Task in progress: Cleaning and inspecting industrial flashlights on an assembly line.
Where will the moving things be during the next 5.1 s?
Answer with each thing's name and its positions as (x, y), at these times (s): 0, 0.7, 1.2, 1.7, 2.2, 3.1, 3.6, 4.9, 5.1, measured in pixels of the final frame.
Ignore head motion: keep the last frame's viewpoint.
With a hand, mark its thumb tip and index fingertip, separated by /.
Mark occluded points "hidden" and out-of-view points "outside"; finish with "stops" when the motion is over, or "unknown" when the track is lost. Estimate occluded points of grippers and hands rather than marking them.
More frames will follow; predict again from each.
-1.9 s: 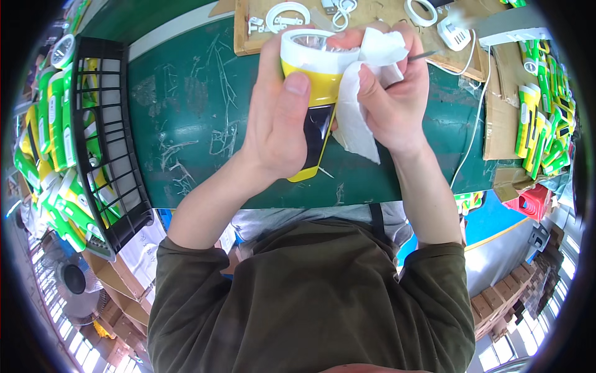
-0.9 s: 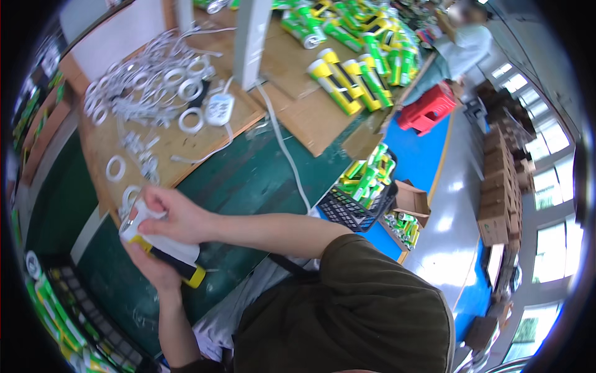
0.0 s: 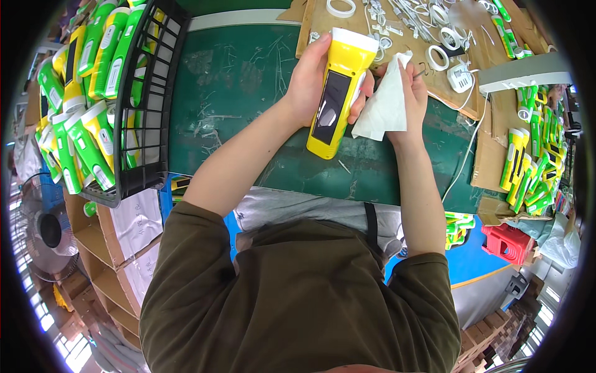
green and yellow flashlight: (339, 93) (329, 75) outside hidden outside outside (59, 230) (147, 146) (52, 236)
white wiping tissue: (385, 104) (352, 116) stops
left hand: (324, 32)/(376, 62) (308, 17)/(362, 29) unknown
right hand: (398, 63)/(404, 82) (375, 64)/(394, 84) (371, 68)/(389, 92) (365, 66)/(379, 85) (360, 72)/(377, 88) (357, 74)/(374, 88) (356, 75)/(379, 90) (323, 146)/(312, 78) (374, 81)/(373, 62)

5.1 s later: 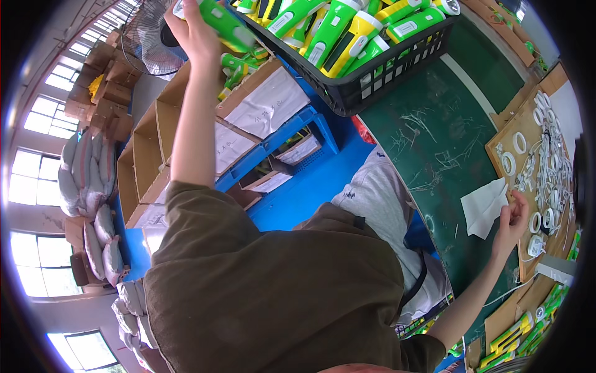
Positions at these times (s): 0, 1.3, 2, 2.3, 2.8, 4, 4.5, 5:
green and yellow flashlight: hidden hidden (345, 13) (479, 180) (498, 174) (487, 168) (495, 188) (498, 180)
white charging cable: (517, 242) (517, 242) (517, 242) (517, 242) (517, 242) (517, 242) (517, 239) (519, 227)
thin metal tool: hidden hidden hidden hidden (500, 210) (460, 207) hidden hidden
left hand: (189, 7)/(193, 1) (234, 42)/(229, 36) outside/(362, 21) (501, 163)/(487, 182) (515, 172)/(510, 169) (504, 133)/(505, 162) (513, 180)/(505, 189) (516, 162)/(514, 183)
right hand: (504, 201)/(511, 191) (493, 200)/(493, 201) (499, 206)/(499, 198) (501, 201)/(508, 190) (499, 201)/(498, 202) (458, 213)/(468, 208) (519, 213)/(522, 226) (517, 215)/(516, 226)

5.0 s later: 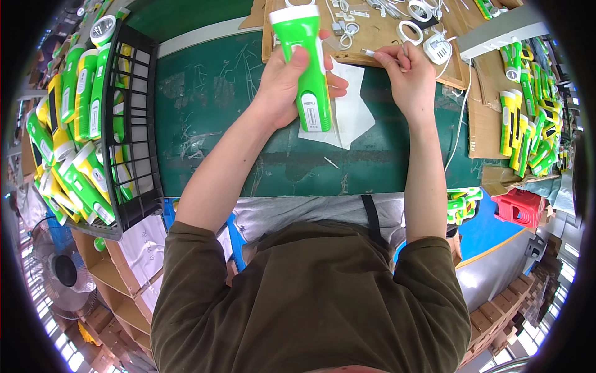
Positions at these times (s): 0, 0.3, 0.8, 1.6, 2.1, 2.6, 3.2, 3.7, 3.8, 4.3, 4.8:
green and yellow flashlight: (306, 70) (313, 76) (327, 85) (321, 89) (284, 63) (298, 76) (325, 59) (507, 106) (509, 115) (512, 113) (509, 126)
green and yellow flashlight: (93, 173) (93, 173) (93, 173) (93, 173) (93, 173) (93, 173) hidden hidden hidden (67, 187) (297, 68)
white charging cable: (396, 60) (383, 65) (373, 72) (378, 79) (396, 68) (411, 77) stops
thin metal tool: hidden hidden hidden (372, 72) (359, 69) (347, 66) hidden hidden hidden hidden hidden
left hand: (295, 33)/(332, 41) (282, 34)/(341, 52) (298, 42)/(344, 57) (331, 59)/(330, 58) (250, 22)/(308, 37) (278, 27)/(325, 50) (247, 35)/(306, 34) (114, 133)/(84, 129) (106, 131)/(82, 132) (80, 173)/(53, 176) (297, 30)/(311, 38)
right hand: (379, 54)/(392, 64) (363, 65)/(399, 80) (351, 70)/(386, 90) (351, 76)/(373, 89) (374, 60)/(396, 78) (347, 76)/(373, 93) (315, 94)/(340, 82) (489, 111)/(497, 114) (493, 115)/(503, 115) (503, 101)/(509, 103) (420, 30)/(406, 24)

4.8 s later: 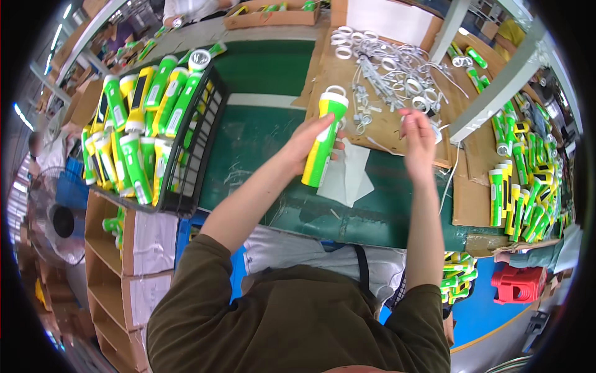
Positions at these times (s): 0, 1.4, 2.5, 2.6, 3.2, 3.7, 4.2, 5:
green and yellow flashlight: (324, 140) (336, 148) (334, 145) (334, 144) (336, 150) (342, 157) stops
white charging cable: (400, 154) (400, 154) (400, 154) (400, 154) (390, 141) (376, 149) (383, 153) (381, 155)
thin metal tool: hidden hidden hidden hidden (408, 146) (392, 138) (393, 138) (386, 139)
left hand: (329, 114)/(337, 122) (340, 126)/(335, 116) (329, 117)/(338, 118) (334, 118)/(340, 119) (323, 113)/(349, 130) (336, 122)/(356, 139) (350, 139)/(348, 135) (351, 142)/(347, 136)
right hand: (409, 119)/(401, 115) (359, 152)/(362, 150) (342, 156)/(367, 151) (360, 144)/(385, 148) (377, 138)/(400, 153) (363, 146)/(390, 156) (368, 149)/(382, 157) (363, 151)/(386, 159)

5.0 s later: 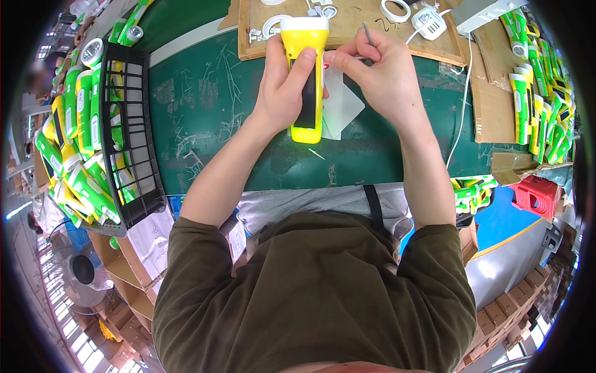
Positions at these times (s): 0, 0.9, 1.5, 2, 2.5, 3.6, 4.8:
green and yellow flashlight: (305, 79) (317, 103) (313, 101) (318, 106) (319, 103) (311, 72) (281, 60)
white charging cable: (365, 61) (417, 63) stops
thin metal tool: (367, 35) (367, 20) (355, 26) (364, 24) (371, 24) (379, 25) (351, 44)
left hand: (312, 52)/(305, 43) (352, 92)/(340, 76) (347, 97)/(331, 70) (352, 105)/(337, 85) (351, 96)/(334, 63) (296, 35)/(320, 31) (254, 23)/(291, 21)
right hand: (335, 59)/(373, 66) (329, 45)/(350, 50) (321, 54)/(357, 56) (324, 50)/(357, 54) (332, 39)/(352, 53) (344, 25)/(369, 47) (317, 60)/(351, 67)

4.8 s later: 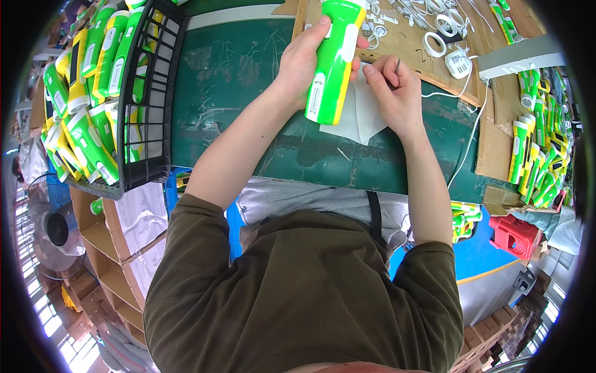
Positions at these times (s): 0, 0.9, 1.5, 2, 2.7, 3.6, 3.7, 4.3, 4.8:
green and yellow flashlight: (335, 61) (334, 56) (348, 56) (343, 53) (353, 46) (424, 49) (467, 60) (518, 139) (536, 131)
green and yellow flashlight: hidden hidden outside outside outside outside outside outside (333, 25)
thin metal tool: (398, 65) (390, 66) (382, 60) (378, 60) (388, 56) hidden hidden hidden hidden
left hand: (324, 19)/(353, 29) (331, 22)/(339, 23) (336, 30)/(339, 21) (344, 31)/(347, 32) (340, 28)/(340, 11) (376, 74)/(376, 39) (343, 60)/(348, 33) outside (322, 2)/(349, 19)
right hand: (365, 70)/(391, 84) (360, 72)/(382, 87) (352, 89)/(371, 83) (334, 91)/(372, 82) (360, 78)/(378, 75) (394, 87)/(422, 92) (426, 96)/(453, 105) (504, 147)/(517, 154) (529, 123)/(518, 127)

